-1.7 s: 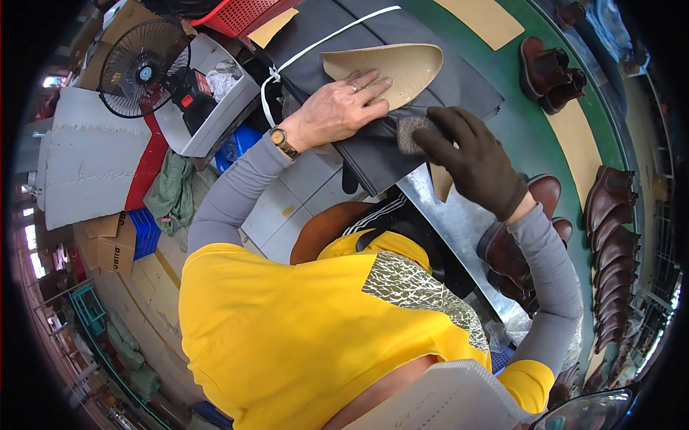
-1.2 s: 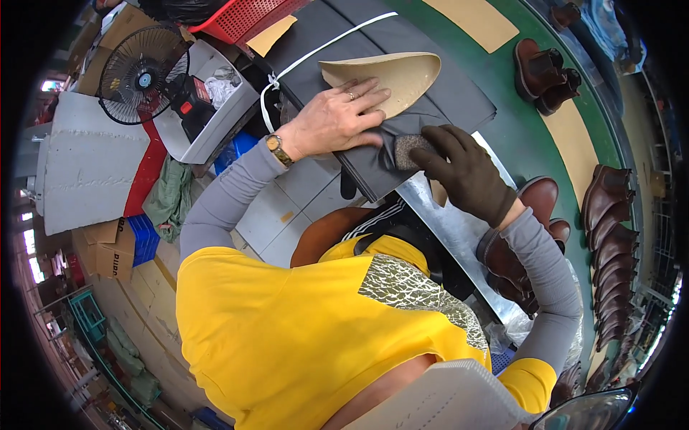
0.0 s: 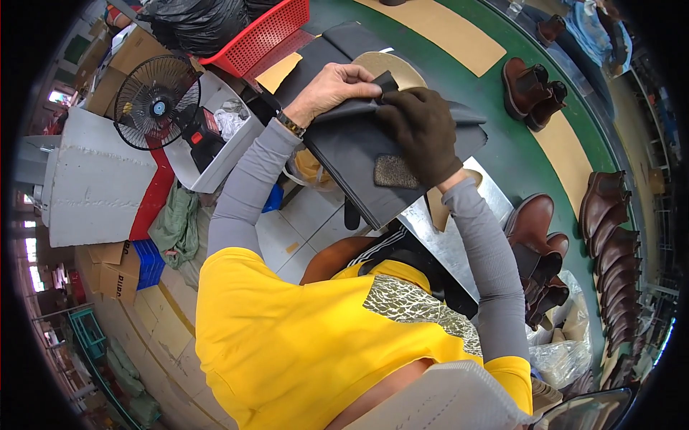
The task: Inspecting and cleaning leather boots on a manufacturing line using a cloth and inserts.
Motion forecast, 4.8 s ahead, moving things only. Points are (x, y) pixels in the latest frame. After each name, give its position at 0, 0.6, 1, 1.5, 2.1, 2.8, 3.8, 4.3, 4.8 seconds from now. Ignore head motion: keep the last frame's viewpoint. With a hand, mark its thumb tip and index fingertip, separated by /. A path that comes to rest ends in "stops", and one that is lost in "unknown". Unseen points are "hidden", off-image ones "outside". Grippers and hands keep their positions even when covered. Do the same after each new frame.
small gray-brown sponge block: (394, 172) (386, 168) (396, 234) (403, 169) stops
black wrapping paper sheet: (377, 105) (410, 120) (403, 124) (383, 88) (561, 150) (571, 233) (545, 278) (578, 285) (598, 339)
brown leather ankle boot: (549, 277) (549, 277) (549, 277) (549, 277) (549, 277) (549, 277) (549, 277) (549, 277) (535, 289)
left hand: (374, 92)/(376, 86) (377, 111)/(375, 109) (381, 89)/(374, 84) (378, 73)/(377, 55) (514, 178)/(525, 157) (595, 188)/(602, 155) (572, 284)/(584, 241) (605, 276)/(610, 253) (564, 281)/(568, 272)
right hand: (385, 120)/(391, 93) (387, 187)/(395, 128) (408, 244)/(394, 215) (390, 100)/(394, 89) (499, 213)/(555, 178) (464, 293)/(480, 260) (521, 294)/(555, 264) (540, 305)/(591, 302) (572, 359)/(582, 347)

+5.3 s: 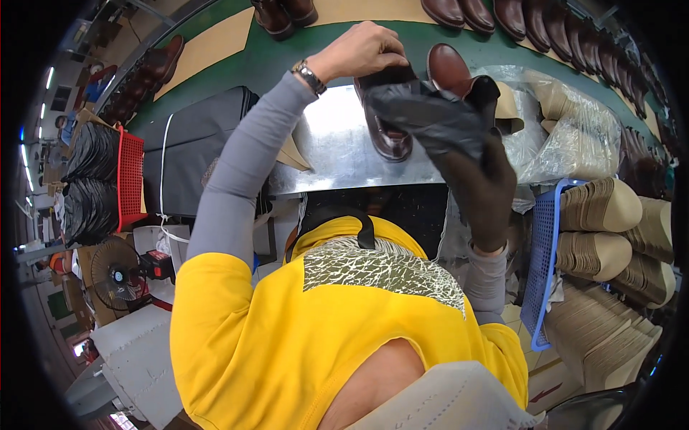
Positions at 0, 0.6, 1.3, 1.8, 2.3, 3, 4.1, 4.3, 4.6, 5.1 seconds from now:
small gray-brown sponge block: (210, 172) (210, 172) (210, 172) (210, 172) (210, 172) (210, 172) (209, 182) (206, 195) (212, 187) (212, 187)
brown leather ankle boot: (385, 118) (395, 122) (304, 214) (339, 105) (352, 99) (365, 104) stops
tan cardboard shoe insert: (508, 107) (508, 107) (508, 107) (508, 107) (508, 107) (520, 61) (182, 160) (167, 149) (157, 145) hidden
black wrapping paper sheet: (194, 145) (194, 145) (194, 145) (194, 145) (194, 145) (194, 145) (209, 141) (201, 140) (181, 142) (171, 124)
left hand: (402, 67)/(402, 58) (445, 201)/(451, 192) (150, 295)/(132, 203) (191, 112)/outside (261, 43)/(302, 13) (309, 78)/(315, 63) (202, 184)/(193, 173) (179, 163)/(178, 164) (166, 160)/(165, 157) (164, 137)/(162, 123)
right hand: (457, 163)/(469, 136) (425, 190)/(428, 166) (363, 174)/(360, 157) (413, 199)/(405, 167) (389, 156)/(383, 118) (527, 99)/(527, 80) (220, 185)/(200, 179) (215, 203)/(195, 195) (188, 164)/(182, 162) (188, 200)/(168, 140)

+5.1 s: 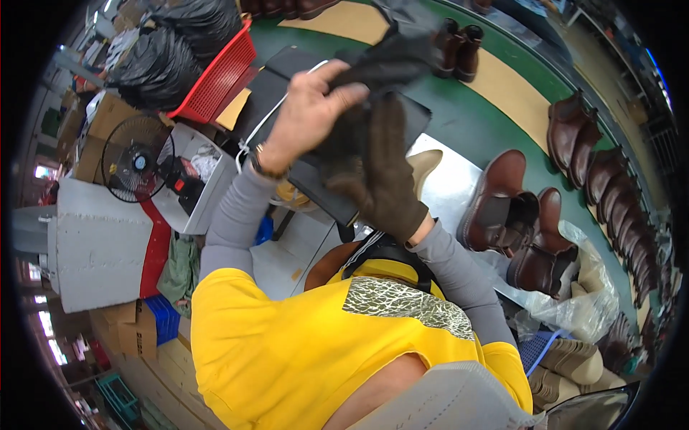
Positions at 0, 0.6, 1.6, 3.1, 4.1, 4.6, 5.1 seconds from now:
brown leather ankle boot: (544, 247) (544, 247) (544, 247) (544, 247) (547, 235) (534, 228) (558, 241)
black wrapping paper sheet: (371, 86) (501, 235) (514, 148) (597, 253) hidden hidden hidden
left hand: (359, 92)/(362, 74) (548, 234)/(571, 184) (546, 158)/(544, 81) (614, 235)/(607, 215) (529, 289)/(543, 286) (521, 309)/(551, 300) (535, 276)/(644, 184)
right hand: (335, 174)/(375, 105) (512, 236)/(536, 211) (530, 206)/(543, 185) (586, 276)/(614, 278) (552, 262)/(562, 256) (535, 258)/(542, 253) (533, 294)/(557, 269)

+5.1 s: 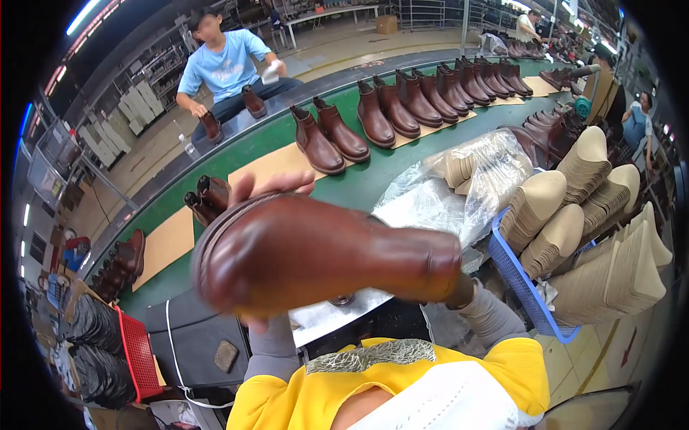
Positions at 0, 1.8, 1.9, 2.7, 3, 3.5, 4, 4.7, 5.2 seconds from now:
brown leather ankle boot: (342, 300) (342, 300) (342, 300) (355, 248) (355, 268) (356, 262) (355, 257) (283, 180) (248, 173)
brown leather ankle boot: (323, 256) (346, 291) (426, 203) (377, 226) (392, 247) (394, 242) (383, 238) (315, 171) (270, 164)
left hand: (292, 317)/(249, 177) (248, 266)/(262, 210) (326, 243)/(296, 179) (358, 245)/(347, 231) (380, 216)/(368, 199) (376, 219)/(374, 219) (332, 213)/(324, 203) (355, 298)/(340, 281) (356, 307)/(344, 292)
right hand: (387, 282)/(377, 248) (374, 244)/(372, 215) (371, 157)/(377, 139) (386, 292)/(385, 249) (403, 230)/(404, 196) (382, 220)/(378, 213) (413, 256)/(405, 219) (288, 143)/(280, 145) (264, 134)/(267, 118)

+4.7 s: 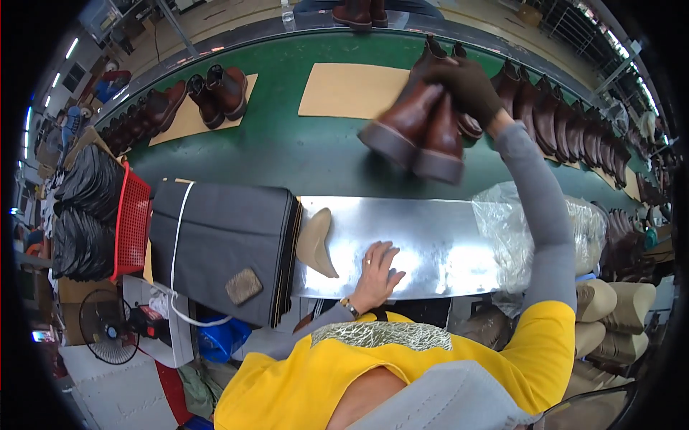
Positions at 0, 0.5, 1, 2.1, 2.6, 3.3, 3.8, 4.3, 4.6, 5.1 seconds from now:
brown leather ankle boot: (404, 116) (343, 74) stops
brown leather ankle boot: (444, 129) (374, 78) stops
brown leather ankle boot: (468, 120) (468, 120) (419, 62) (429, 261) (422, 248) (412, 267) stops
brown leather ankle boot: (492, 150) (492, 150) (426, 99) (470, 257) (463, 243) (456, 221) stops
tan cardboard shoe insert: hidden hidden hidden hidden hidden hidden (644, 294) (531, 241) (499, 230) (418, 219)
left hand: (400, 274)/(396, 250) (396, 283)/(393, 262) (396, 277)/(394, 259) (438, 231)/(437, 221) (444, 216)/(430, 218) (419, 202)/(422, 200) (455, 214)/(453, 210) (538, 240)/(532, 208) (500, 236)/(493, 203) (407, 249)/(394, 199)
right hand: (436, 82)/(425, 77) (390, 47)/(399, 33) (453, 75)/(453, 72) (482, 242)/(485, 221) (473, 220)/(466, 213) (631, 256)/(638, 252) (646, 315)/(647, 308) (627, 297)/(641, 281) (641, 338)/(640, 336) unknown

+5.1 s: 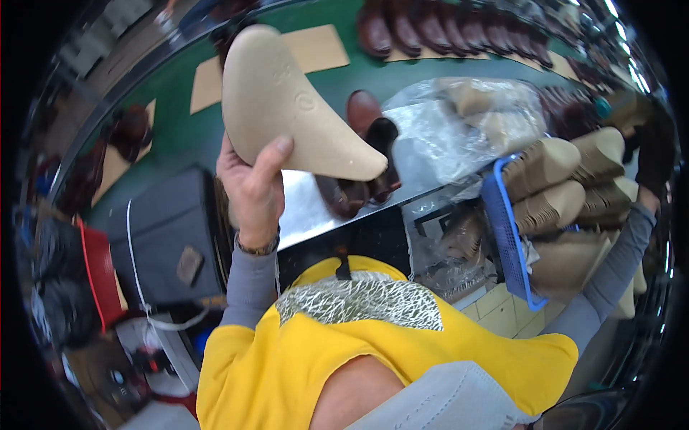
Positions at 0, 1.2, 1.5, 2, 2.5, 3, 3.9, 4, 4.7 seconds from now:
small gray-brown sponge block: (188, 264) (189, 244) (197, 279) (193, 255) stops
tan cardboard shoe insert: (285, 113) (161, 235) (148, 233) (125, 228) hidden hidden hidden hidden hidden
black wrapping paper sheet: (164, 239) (164, 239) (161, 243) (134, 242) (138, 185) (270, 214) (216, 147) (206, 158) (321, 105)
left hand: (280, 139)/(258, 105) (199, 265)/(175, 243) (161, 250)/(156, 245) (129, 243)/(115, 230) (160, 210)/(153, 191) (277, 151)/(243, 96) (148, 160)/(160, 116) (173, 169)/(177, 121) (332, 110)/(321, 61)

